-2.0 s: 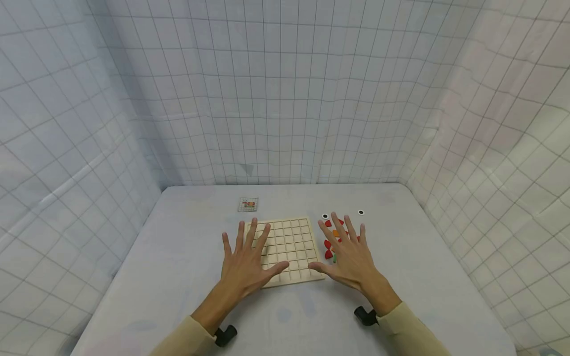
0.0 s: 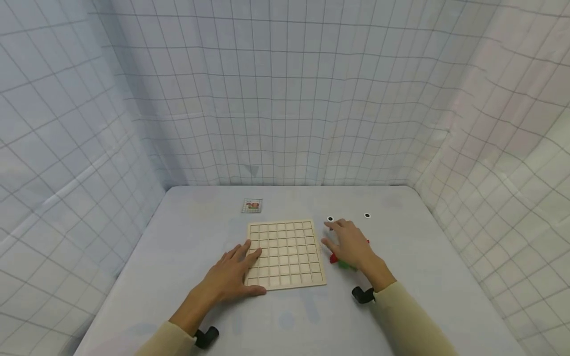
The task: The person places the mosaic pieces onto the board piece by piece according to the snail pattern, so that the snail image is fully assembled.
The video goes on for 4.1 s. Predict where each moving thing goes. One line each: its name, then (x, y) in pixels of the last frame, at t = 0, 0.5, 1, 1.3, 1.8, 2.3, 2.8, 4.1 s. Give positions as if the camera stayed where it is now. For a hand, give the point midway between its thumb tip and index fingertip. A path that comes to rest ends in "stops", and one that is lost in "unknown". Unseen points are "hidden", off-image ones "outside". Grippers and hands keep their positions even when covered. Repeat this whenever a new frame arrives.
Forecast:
white eye tile with black dot: (330, 219) (330, 219) (329, 219) (327, 218) (307, 221) (279, 231) (267, 237) (263, 238)
right hand: (314, 233) (319, 219) (318, 221) (315, 219) (296, 223) (268, 233) (258, 238) (255, 239)

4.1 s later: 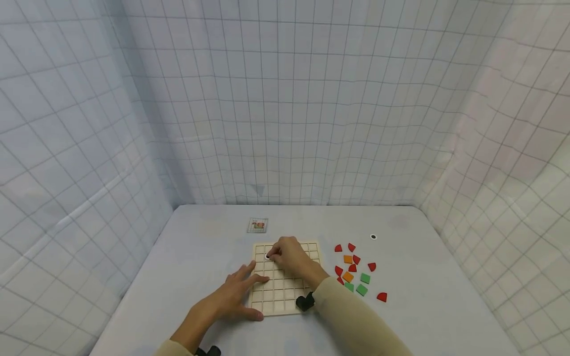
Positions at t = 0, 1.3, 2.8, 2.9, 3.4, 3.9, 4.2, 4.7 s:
white eye tile with black dot: (373, 236) (373, 236) (373, 236) (373, 236) (373, 238) (370, 237) (366, 238) (351, 235)
right hand: (260, 257) (303, 242) (363, 237) (363, 237) (363, 238) (361, 238) (356, 239) (340, 235)

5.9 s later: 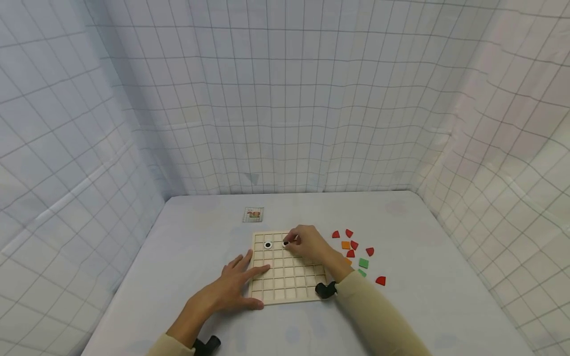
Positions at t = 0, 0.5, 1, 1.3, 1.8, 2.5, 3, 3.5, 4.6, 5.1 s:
red quarter-circle tile: (336, 234) (336, 234) (336, 234) (336, 234) (336, 234) (336, 234) (336, 234) (336, 234) (334, 236) (309, 240)
right hand: (276, 244) (270, 245) (270, 244) (268, 244) (268, 245) (276, 242) (295, 236) (319, 231) (325, 234) (300, 238)

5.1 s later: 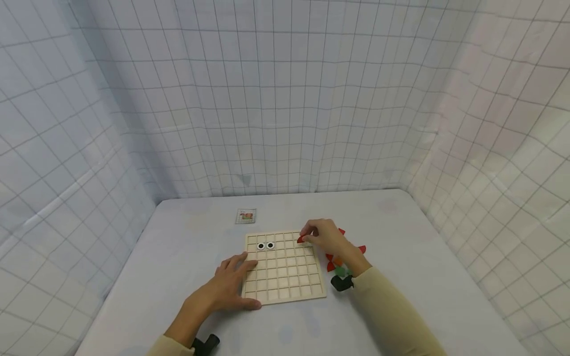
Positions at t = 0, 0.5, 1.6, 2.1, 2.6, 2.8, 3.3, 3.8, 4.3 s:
red quarter-circle tile: (301, 239) (273, 250) (262, 256) stops
red quarter-circle tile: (343, 231) (343, 231) (343, 231) (343, 231) (343, 231) (343, 231) (340, 228) (332, 225) (318, 228)
right hand: (293, 238) (265, 246) (253, 251) (264, 248) (315, 229) (325, 229) (326, 229) (320, 228) (309, 232)

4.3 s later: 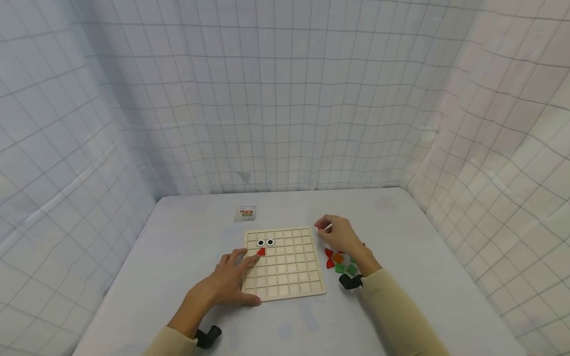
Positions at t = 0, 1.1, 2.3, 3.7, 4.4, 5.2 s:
red quarter-circle tile: (318, 225) (282, 242) (270, 251) stops
right hand: (308, 229) (271, 240) (260, 247) (268, 249) (294, 248) (320, 258)

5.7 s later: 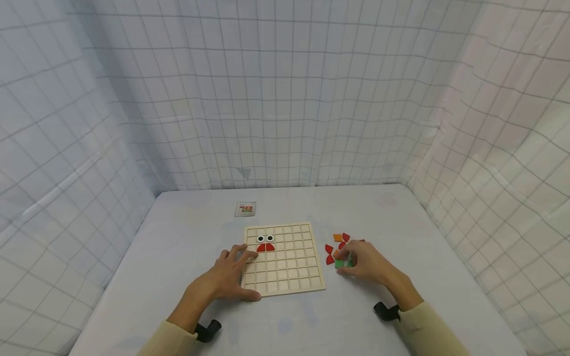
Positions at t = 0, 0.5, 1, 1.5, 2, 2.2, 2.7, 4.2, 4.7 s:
green square tile: (339, 264) (340, 265) (340, 266) (339, 265) (332, 261) (328, 261) (313, 263) (275, 259) (273, 258)
right hand: (328, 265) (330, 266) (329, 267) (328, 266) (323, 263) (320, 263) (304, 262) (267, 259) (265, 258)

